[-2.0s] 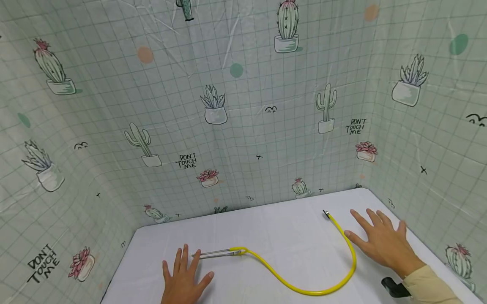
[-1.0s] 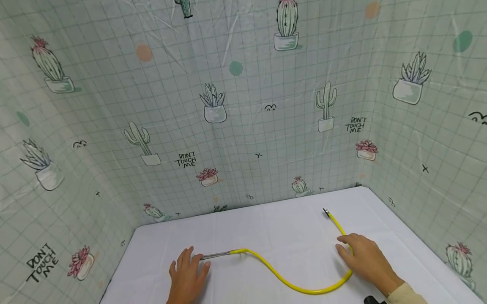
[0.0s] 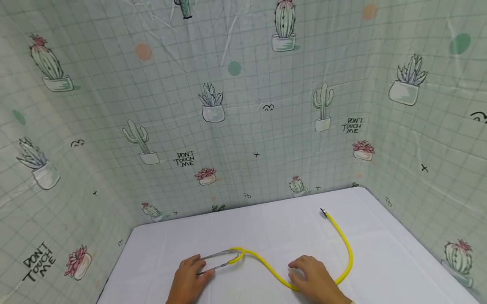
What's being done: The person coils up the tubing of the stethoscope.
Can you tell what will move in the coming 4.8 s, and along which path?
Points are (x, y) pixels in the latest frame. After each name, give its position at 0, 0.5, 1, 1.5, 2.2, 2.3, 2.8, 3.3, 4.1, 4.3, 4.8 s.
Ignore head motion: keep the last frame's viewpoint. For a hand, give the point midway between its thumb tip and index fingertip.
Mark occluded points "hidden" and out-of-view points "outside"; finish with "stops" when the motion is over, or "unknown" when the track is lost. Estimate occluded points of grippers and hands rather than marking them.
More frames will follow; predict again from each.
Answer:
yellow stethoscope: (281, 279) (281, 280) (281, 279) (281, 279) (281, 279) (281, 279) (282, 280) (282, 280) (284, 274) (284, 270) (285, 252)
left hand: (213, 265) (213, 267) (211, 275) (209, 269) (210, 268) (210, 269) (208, 267) (197, 260) (202, 257) (206, 260) (217, 259)
right hand: (289, 269) (288, 280) (288, 280) (288, 280) (289, 281) (289, 281) (289, 280) (289, 280) (292, 277) (294, 273) (292, 258)

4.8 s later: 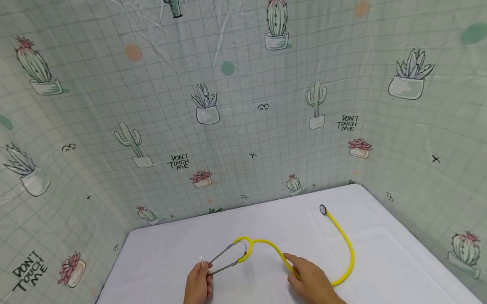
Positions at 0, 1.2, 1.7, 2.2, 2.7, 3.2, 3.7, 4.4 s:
yellow stethoscope: (282, 256) (272, 258) (264, 263) (259, 266) (257, 267) (264, 264) (263, 271) (271, 268)
left hand: (212, 262) (219, 250) (219, 243) (216, 246) (220, 247) (227, 250) (234, 254) (237, 258)
right hand: (288, 262) (274, 258) (265, 265) (263, 271) (265, 272) (262, 265) (262, 258) (267, 248)

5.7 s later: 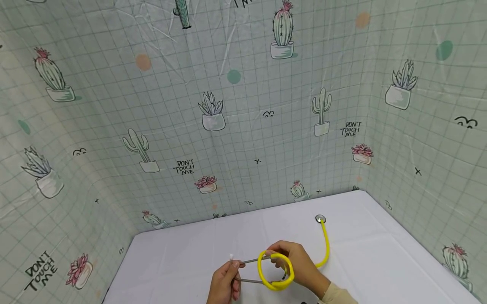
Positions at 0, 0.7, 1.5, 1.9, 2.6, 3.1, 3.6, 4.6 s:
yellow stethoscope: (275, 270) (258, 252) (254, 245) (251, 245) (253, 246) (254, 249) (254, 251) (257, 258)
left hand: (244, 261) (229, 253) (219, 252) (215, 252) (216, 252) (215, 252) (216, 255) (220, 255)
right hand: (267, 251) (273, 257) (279, 259) (271, 259) (267, 267) (266, 271) (265, 275) (271, 274)

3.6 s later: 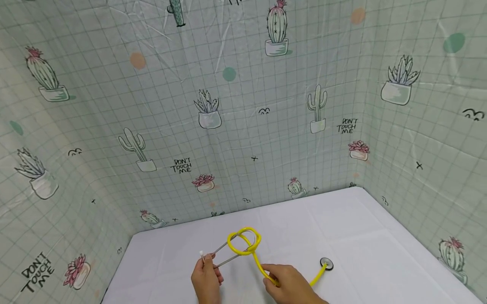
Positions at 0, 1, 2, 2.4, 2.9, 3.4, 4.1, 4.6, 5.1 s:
yellow stethoscope: (251, 248) (255, 255) (256, 264) (261, 275) (263, 279) (263, 278) (256, 271) (264, 280) (264, 278)
left hand: (214, 253) (218, 252) (232, 256) (238, 260) (241, 262) (239, 258) (236, 258) (243, 258) (242, 256)
right hand: (263, 272) (268, 270) (261, 263) (260, 266) (260, 265) (258, 260) (258, 260) (257, 263) (258, 259)

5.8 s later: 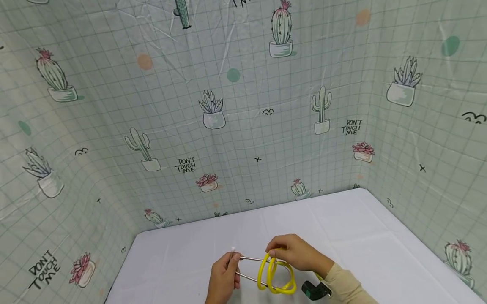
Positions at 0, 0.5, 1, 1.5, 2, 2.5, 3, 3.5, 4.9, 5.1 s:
yellow stethoscope: (270, 274) (267, 268) (260, 255) (255, 249) (252, 246) (255, 241) (260, 240) (259, 242) (260, 245) (262, 245)
left hand: (243, 253) (240, 251) (235, 247) (229, 246) (225, 246) (227, 242) (232, 242) (232, 243) (234, 246) (236, 247)
right hand: (269, 251) (275, 248) (273, 252) (270, 253) (269, 261) (264, 266) (262, 270) (264, 267) stops

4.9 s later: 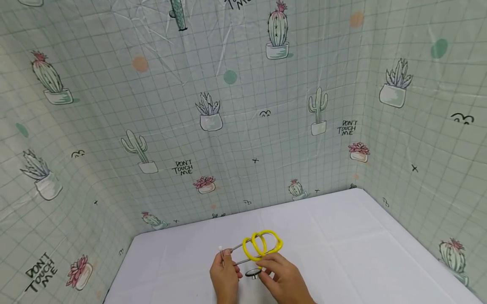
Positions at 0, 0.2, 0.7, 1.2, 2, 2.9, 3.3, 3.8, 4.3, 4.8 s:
yellow stethoscope: (257, 247) (260, 248) (259, 251) (260, 252) (258, 253) (259, 257) stops
right hand: (259, 266) (258, 267) (266, 260) (268, 251) (273, 252) (265, 257) (271, 252) (276, 251) stops

